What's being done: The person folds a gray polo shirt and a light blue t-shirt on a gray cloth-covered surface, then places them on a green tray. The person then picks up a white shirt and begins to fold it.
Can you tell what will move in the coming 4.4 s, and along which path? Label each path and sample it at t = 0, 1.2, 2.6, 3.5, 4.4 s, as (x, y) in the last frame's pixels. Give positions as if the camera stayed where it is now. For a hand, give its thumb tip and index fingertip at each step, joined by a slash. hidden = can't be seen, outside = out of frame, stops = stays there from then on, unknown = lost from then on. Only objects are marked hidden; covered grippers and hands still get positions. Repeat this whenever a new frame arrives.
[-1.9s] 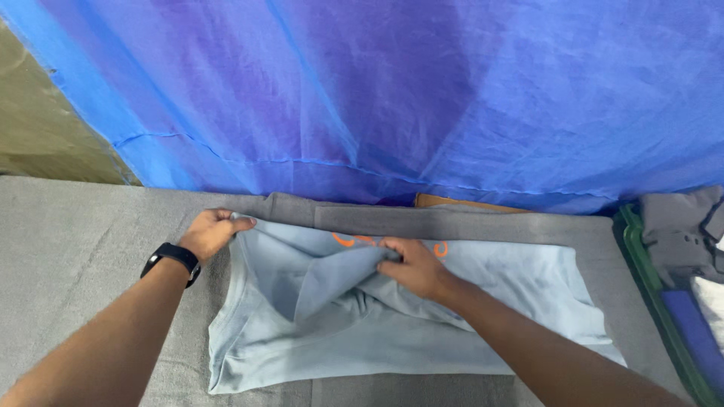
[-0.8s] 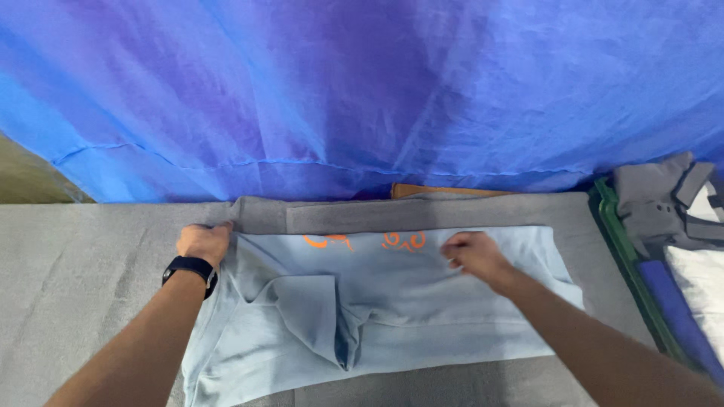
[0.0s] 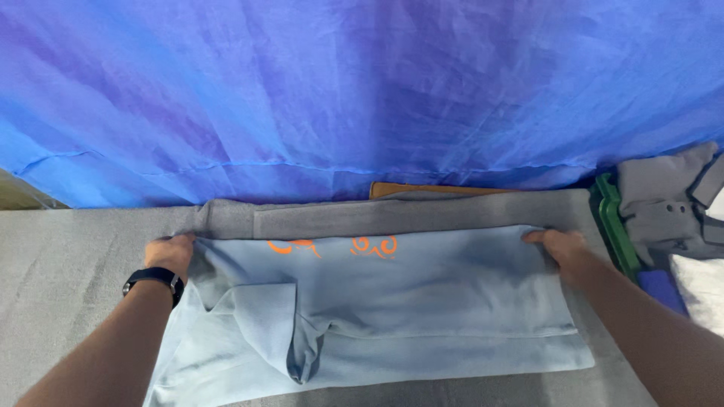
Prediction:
light blue t-shirt with orange lettering: (371, 311) (378, 307) (372, 304) (365, 301) (354, 310)
left hand: (193, 235)/(181, 242) (201, 222)/(202, 230) (198, 226)/(188, 229) (264, 267)/(256, 262) (231, 290)/(232, 281)
right hand: (526, 237)/(540, 243) (541, 250)/(540, 223) (530, 212)/(534, 204) (488, 249)/(503, 218) (269, 346)/(270, 323)

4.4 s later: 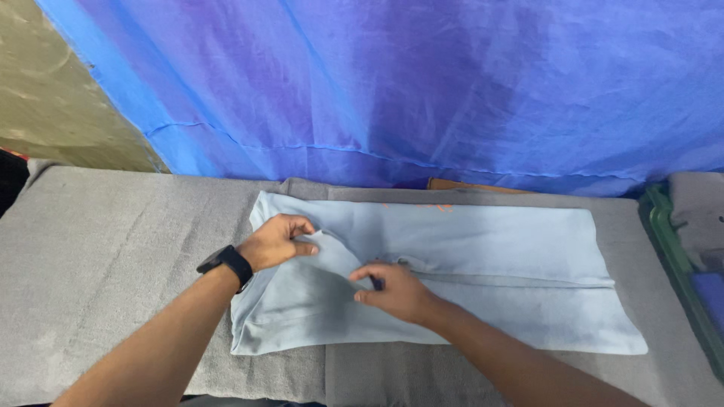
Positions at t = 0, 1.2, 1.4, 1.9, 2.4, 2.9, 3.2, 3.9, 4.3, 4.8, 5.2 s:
left hand: (317, 251)/(316, 244) (322, 213)/(317, 217) (339, 243)/(334, 250) (341, 262)/(344, 247) (336, 270)/(344, 251) (316, 259)/(318, 245) (308, 266)/(298, 261) (306, 234)/(301, 233) (327, 220)/(306, 205) (321, 241)/(308, 231) (303, 288)/(306, 272)
right hand: (355, 298)/(350, 281) (376, 253)/(388, 261) (371, 274)/(379, 267) (360, 276)/(364, 266) (369, 266)/(363, 264) (375, 267)/(366, 258) (380, 273)/(372, 260) (391, 301)/(376, 286) (392, 254)/(395, 236) (374, 239)/(393, 228) (372, 287)/(371, 273)

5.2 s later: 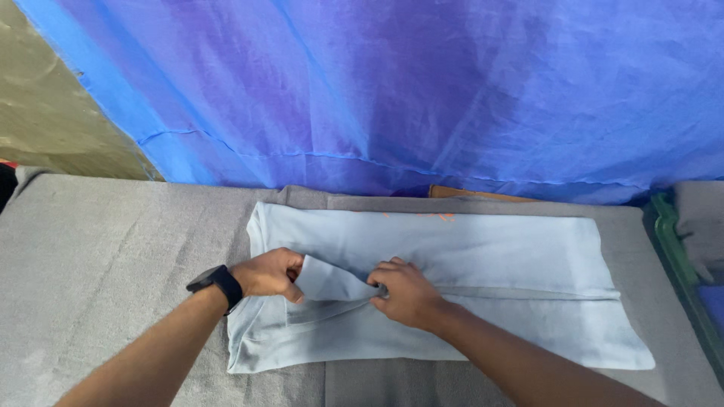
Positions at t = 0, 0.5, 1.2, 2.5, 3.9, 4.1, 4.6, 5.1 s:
light blue t-shirt with orange lettering: (436, 285) (435, 283) (436, 287) (433, 288) (431, 287) (432, 287) (392, 286) (382, 284)
left hand: (301, 302)/(305, 285) (311, 264)/(292, 257) (303, 239)/(295, 228) (459, 272)/(449, 251) (541, 309)/(519, 265) (526, 306)/(515, 266) (483, 233)/(492, 247) (445, 249)/(431, 223)
right hand: (373, 302)/(371, 287) (382, 261)/(382, 250) (390, 244)/(400, 228) (562, 295)/(569, 275) (591, 271)/(607, 281) (604, 270)/(617, 264) (495, 270)/(499, 256) (451, 291)/(453, 269)

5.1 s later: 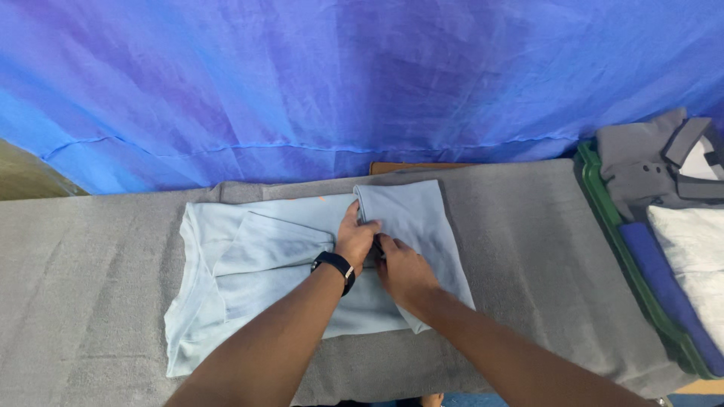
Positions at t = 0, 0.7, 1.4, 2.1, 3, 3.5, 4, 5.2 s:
light blue t-shirt with orange lettering: (319, 266) (316, 266) (320, 267) (281, 273) (249, 272) (245, 274) (244, 275) (250, 270)
left hand: (378, 223)/(365, 201) (365, 231)/(350, 209) (403, 253)/(374, 219) (335, 197)/(349, 206) (212, 224)/(217, 204) (195, 240)/(191, 224) (197, 260)/(181, 253) (245, 237)/(224, 215)
right hand: (383, 262)/(385, 241) (411, 252)/(407, 244) (434, 257)/(453, 245) (344, 244)/(347, 205) (219, 322)/(224, 281) (257, 304)/(260, 281) (287, 294)/(299, 247) (283, 258)/(298, 267)

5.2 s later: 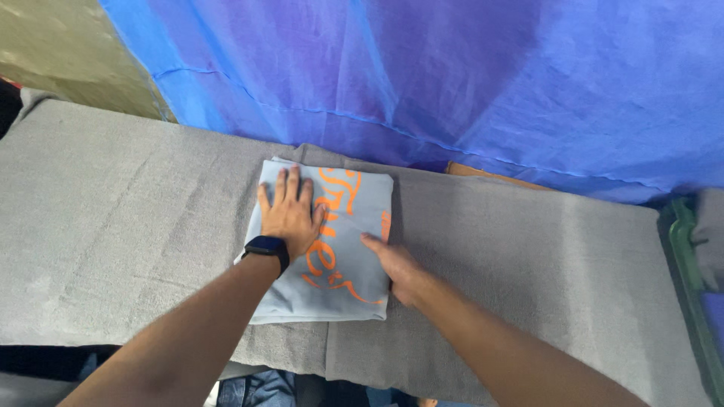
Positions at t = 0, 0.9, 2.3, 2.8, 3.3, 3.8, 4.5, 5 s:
light blue t-shirt with orange lettering: (320, 241) (397, 220) (475, 277) (472, 272) (479, 281) (481, 277) (687, 253) outside
left hand: (321, 207)/(305, 179) (351, 124)/(354, 178) (430, 208)/(421, 192) (426, 178)/(422, 173) (416, 227)/(404, 228) (426, 225)/(411, 218) (649, 187)/(656, 161) outside
right hand: (360, 239)/(363, 250) (399, 177)/(387, 153) (532, 272)/(551, 270) (565, 236)/(561, 235) (529, 278)/(531, 291) (534, 293)/(548, 275) outside outside

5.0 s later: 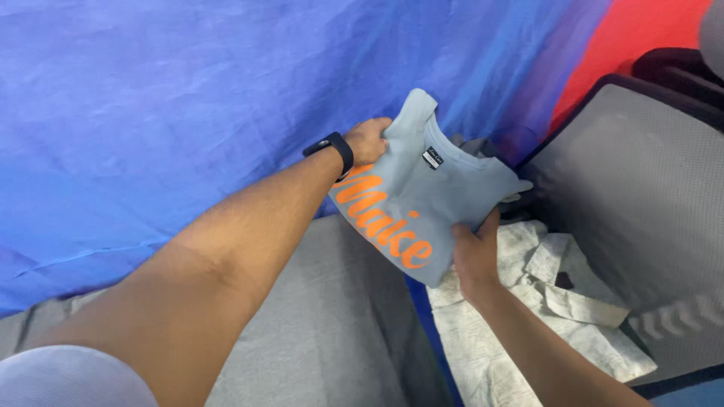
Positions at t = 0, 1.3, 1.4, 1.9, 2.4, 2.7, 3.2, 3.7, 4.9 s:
light blue t-shirt with orange lettering: (421, 198) (461, 181) (461, 181) (469, 174) (466, 187) (447, 191) stops
left hand: (388, 142)/(396, 131) (385, 145)/(371, 143) (383, 146)/(359, 147) (432, 218)/(424, 216) (427, 268)/(429, 246) (393, 298)/(389, 270) outside outside outside
right hand: (456, 229)/(481, 195) (470, 220)/(464, 222) (468, 219)/(460, 224) (473, 201)/(479, 218) (443, 252)/(444, 234) (430, 269)/(442, 241) (348, 376)/(348, 364) outside outside

